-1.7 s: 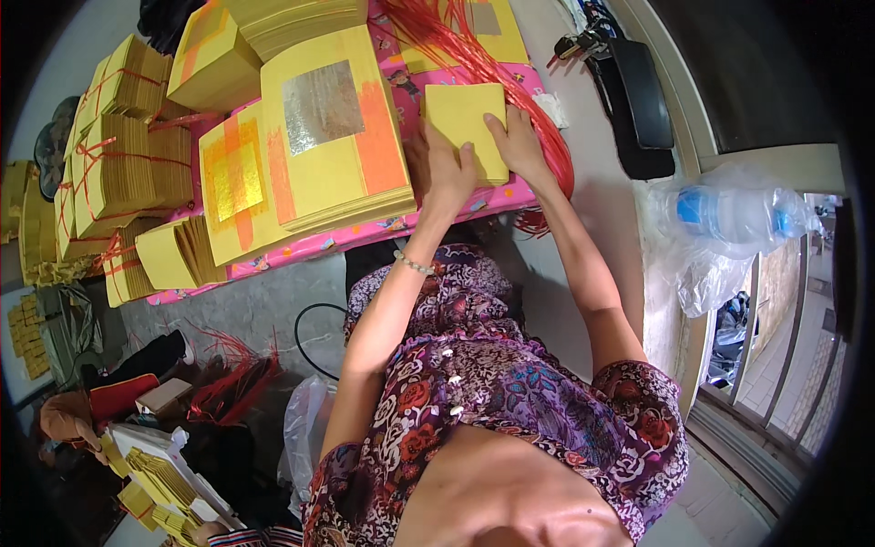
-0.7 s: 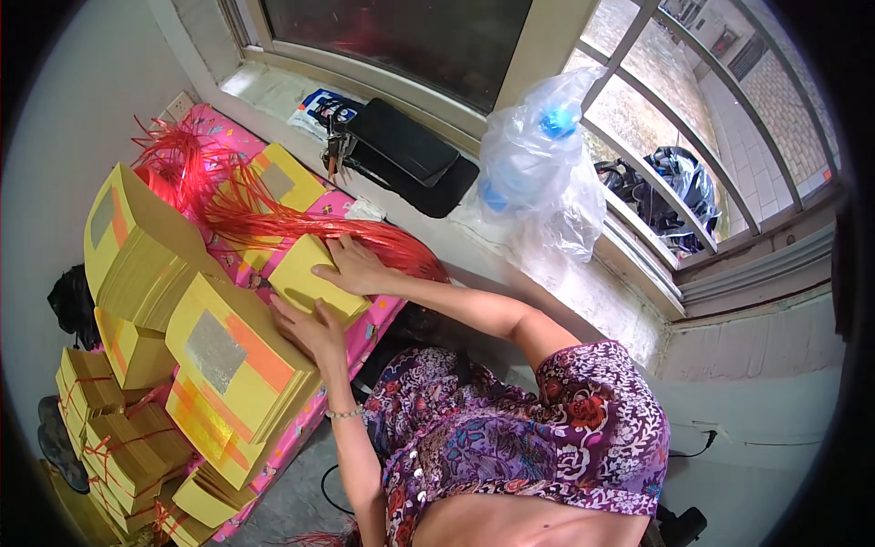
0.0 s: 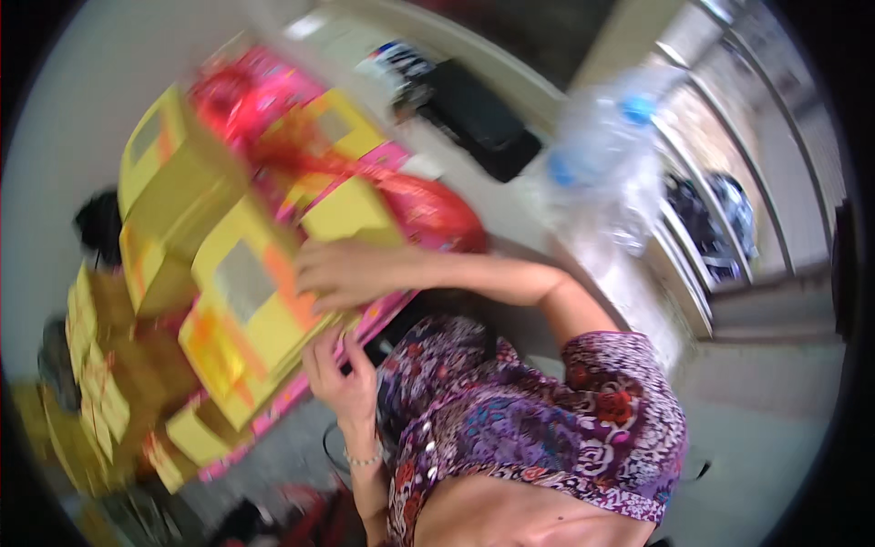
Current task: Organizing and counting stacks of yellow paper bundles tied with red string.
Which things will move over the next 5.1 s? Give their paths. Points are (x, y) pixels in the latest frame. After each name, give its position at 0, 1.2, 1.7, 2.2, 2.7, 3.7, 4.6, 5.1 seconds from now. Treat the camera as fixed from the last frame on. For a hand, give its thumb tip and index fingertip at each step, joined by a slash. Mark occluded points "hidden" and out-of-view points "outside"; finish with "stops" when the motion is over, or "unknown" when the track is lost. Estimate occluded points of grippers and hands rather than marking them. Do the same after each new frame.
batch of yellow paper sheets with silver foil: (256, 284) (262, 275) (258, 272) (260, 272) (250, 270) (283, 284) (278, 260) (287, 260)
left hand: (346, 334)/(337, 325) (298, 338)/(283, 326) (293, 336)/(283, 329) (298, 336)/(285, 329) (283, 327)/(269, 314) (243, 320)/(224, 300) (248, 290)/(232, 269) (253, 285)/(241, 260)
right hand: (320, 308)/(306, 290) (314, 296)/(316, 284) (310, 291)/(317, 282) (311, 290)/(318, 281) (287, 292)/(287, 278) (253, 217)/(226, 211) (263, 262)/(251, 224) (271, 264)/(264, 232)

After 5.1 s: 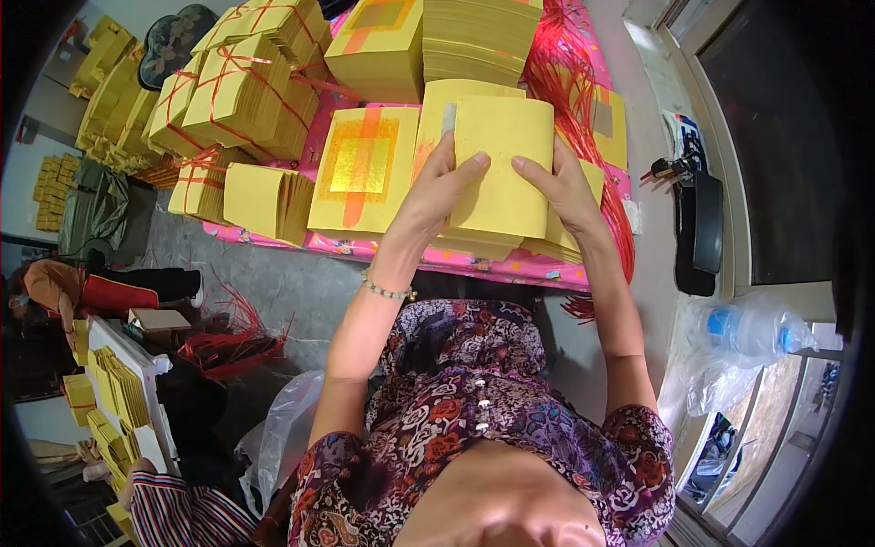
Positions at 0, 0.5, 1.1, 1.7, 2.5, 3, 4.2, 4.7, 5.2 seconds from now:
batch of yellow paper sheets with silver foil: (502, 164) (508, 159) (520, 174) (527, 189) (513, 164) (537, 180) (611, 203) (597, 208) (587, 213)
left hand: (490, 155)/(487, 127) (496, 166)/(475, 119) (499, 177)/(486, 132) (498, 169)/(492, 132) (481, 156)/(469, 125) (499, 172)/(487, 132) (559, 180)/(552, 131) (550, 206)/(562, 169) (545, 211)/(549, 179)
right hand: (515, 158)/(520, 131) (518, 177)/(535, 123) (537, 156)/(524, 151) (557, 129)/(537, 131) (521, 198)/(515, 206) (548, 176)/(536, 178) (612, 158)/(610, 150) (592, 168)/(597, 162) (588, 174)/(594, 167)

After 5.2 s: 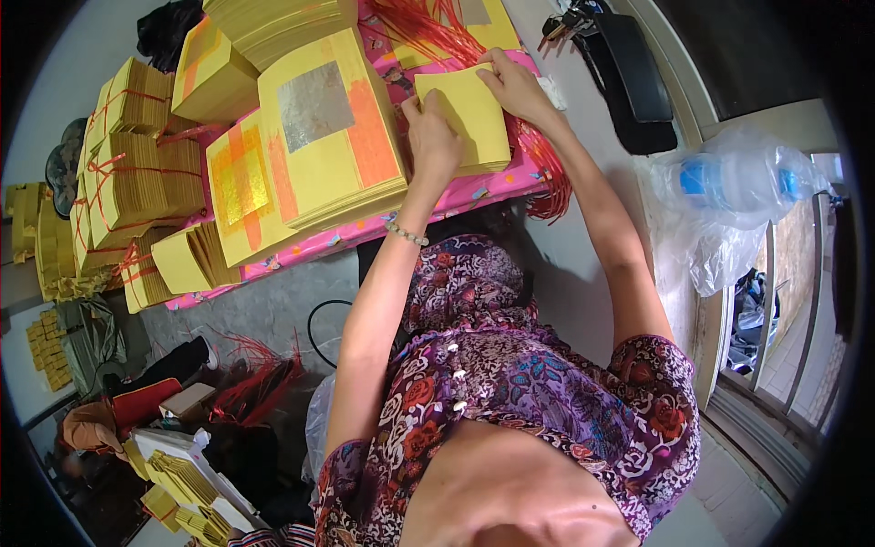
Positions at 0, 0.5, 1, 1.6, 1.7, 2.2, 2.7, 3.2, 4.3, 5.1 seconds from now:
batch of yellow paper sheets with silver foil: (466, 118) (461, 110) (447, 101) stops
batch of yellow paper sheets with silver foil: (325, 123) (325, 123) (325, 123) (325, 123) (325, 123) (325, 123) (325, 123) (339, 113) (332, 107) (321, 102)
left hand: (448, 130)/(436, 97) (482, 137)/(477, 99) (506, 171)/(502, 127) (489, 174)/(494, 126) (493, 182)/(498, 131) (369, 194)/(361, 161) (365, 197)/(352, 170) (362, 194)/(355, 171) (332, 176)/(338, 146) (248, 176)/(222, 162)
right hand: (480, 72)/(484, 61) (482, 82)/(486, 71) (488, 87)/(488, 72) (484, 72)/(483, 58) (483, 67)/(482, 52) (406, 152)/(400, 128) (414, 171)/(401, 143) (404, 163)/(408, 152) (386, 117)/(374, 111) (394, 20)/(375, 20)

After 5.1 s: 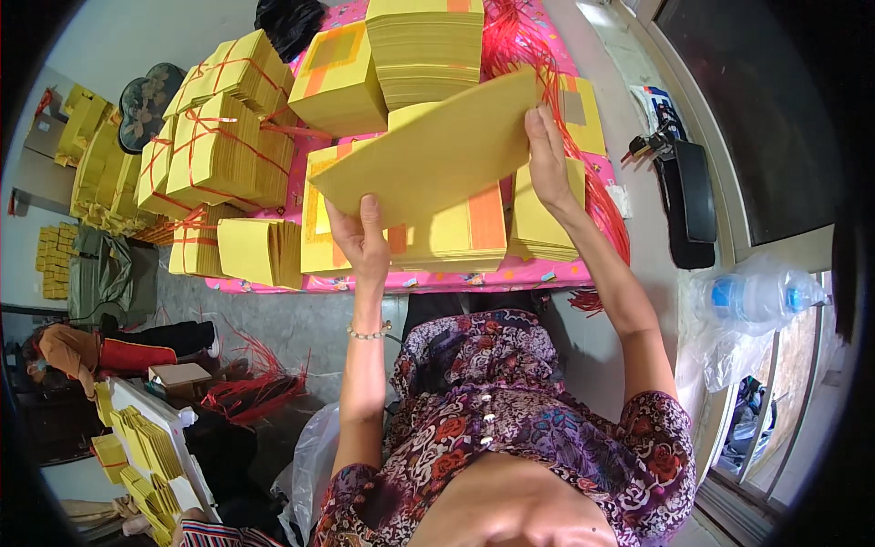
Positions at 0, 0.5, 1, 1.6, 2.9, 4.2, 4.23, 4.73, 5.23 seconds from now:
batch of yellow paper sheets with silver foil: (431, 153) (494, 194) (484, 169) (484, 169) (494, 184) (508, 183) (511, 184) (537, 197) (561, 192)
left hand: (369, 197)/(345, 173) (464, 189)/(462, 150) (463, 161)/(457, 147) (460, 166)/(450, 137) (482, 179)/(468, 143) (489, 166)/(481, 138) (491, 167)/(483, 139) (509, 183)/(503, 159) (531, 163)/(526, 145)
right hand: (534, 112)/(513, 104) (476, 186)/(467, 154) (505, 174)/(505, 129) (501, 170)/(498, 142) (511, 187)/(508, 155) (531, 148)/(516, 144) (534, 149)/(519, 145) (566, 176)/(553, 160) (570, 186)/(557, 182)

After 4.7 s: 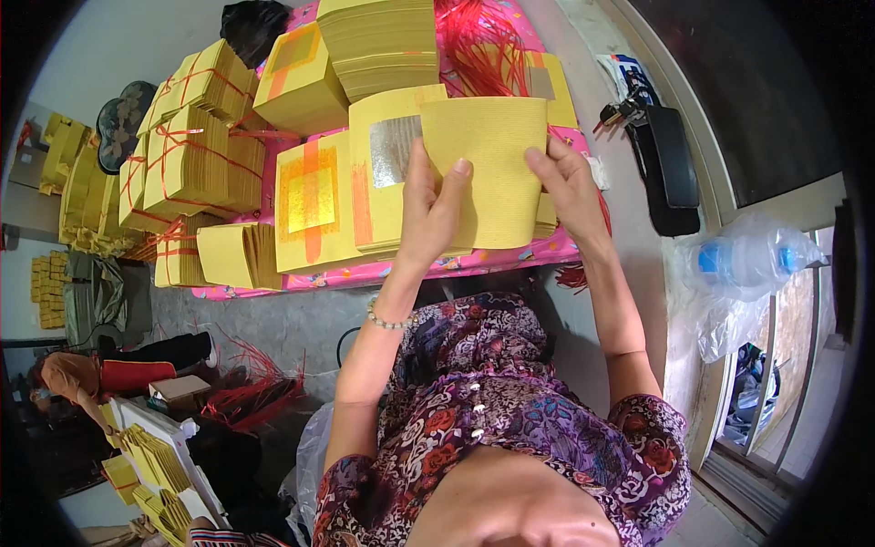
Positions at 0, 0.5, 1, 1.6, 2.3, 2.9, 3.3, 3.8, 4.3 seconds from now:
batch of yellow paper sheets with silver foil: (487, 170) (524, 168) (537, 163) (527, 178) (528, 182) (518, 169) stops
left hand: (469, 162)/(462, 138) (493, 139)/(487, 122) (503, 136)/(493, 126) (501, 161)/(483, 147) (503, 170)/(487, 153) (509, 178)/(506, 149) (465, 222)/(469, 197) (429, 238)/(423, 208) (430, 240)/(423, 210)
right hand: (529, 149)/(515, 135) (537, 159)/(525, 158) (548, 182)/(543, 187) (527, 162)/(538, 169) (528, 164)/(546, 141) (526, 171)/(537, 142) (529, 159)/(543, 127) (481, 224)/(471, 191) (477, 225)/(475, 208)

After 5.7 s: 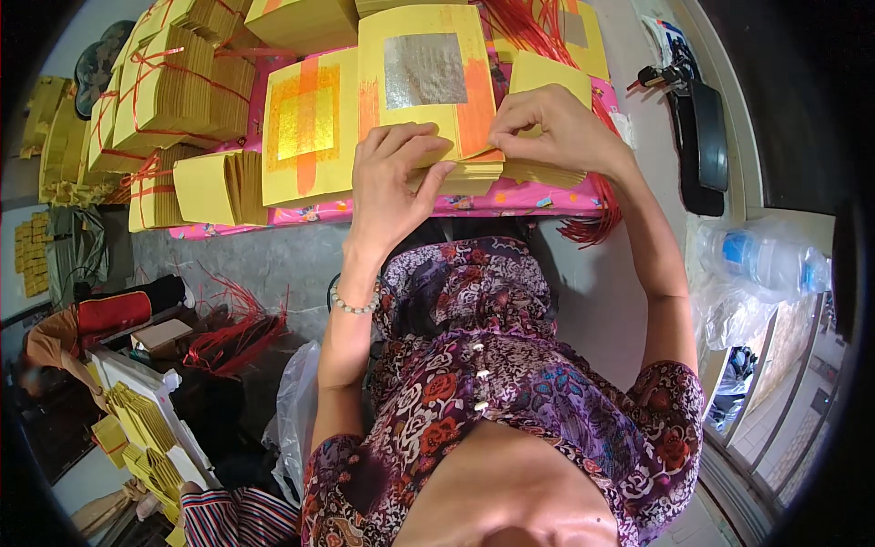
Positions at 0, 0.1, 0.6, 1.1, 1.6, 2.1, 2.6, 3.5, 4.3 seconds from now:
batch of yellow paper sheets with silver foil: (425, 85) (425, 81) (422, 54) (410, 66) (472, 105) (496, 89) (511, 102) (518, 107) (529, 120)
left hand: (445, 165)/(442, 145) (447, 164)/(443, 141) (386, 130)/(401, 100) (322, 123)/(300, 97) (414, 88)/(416, 57) (472, 77)/(463, 55) (471, 69)/(468, 54) (495, 96)/(485, 56) (503, 116)/(490, 89)
right hand: (505, 143)/(507, 136) (507, 140)/(509, 132) (521, 52)/(502, 41) (522, 22)/(503, 5) (487, 52)/(464, 28) (547, 68)/(520, 45) (534, 97)/(523, 71) (533, 120)/(539, 68) (549, 135)/(546, 84)

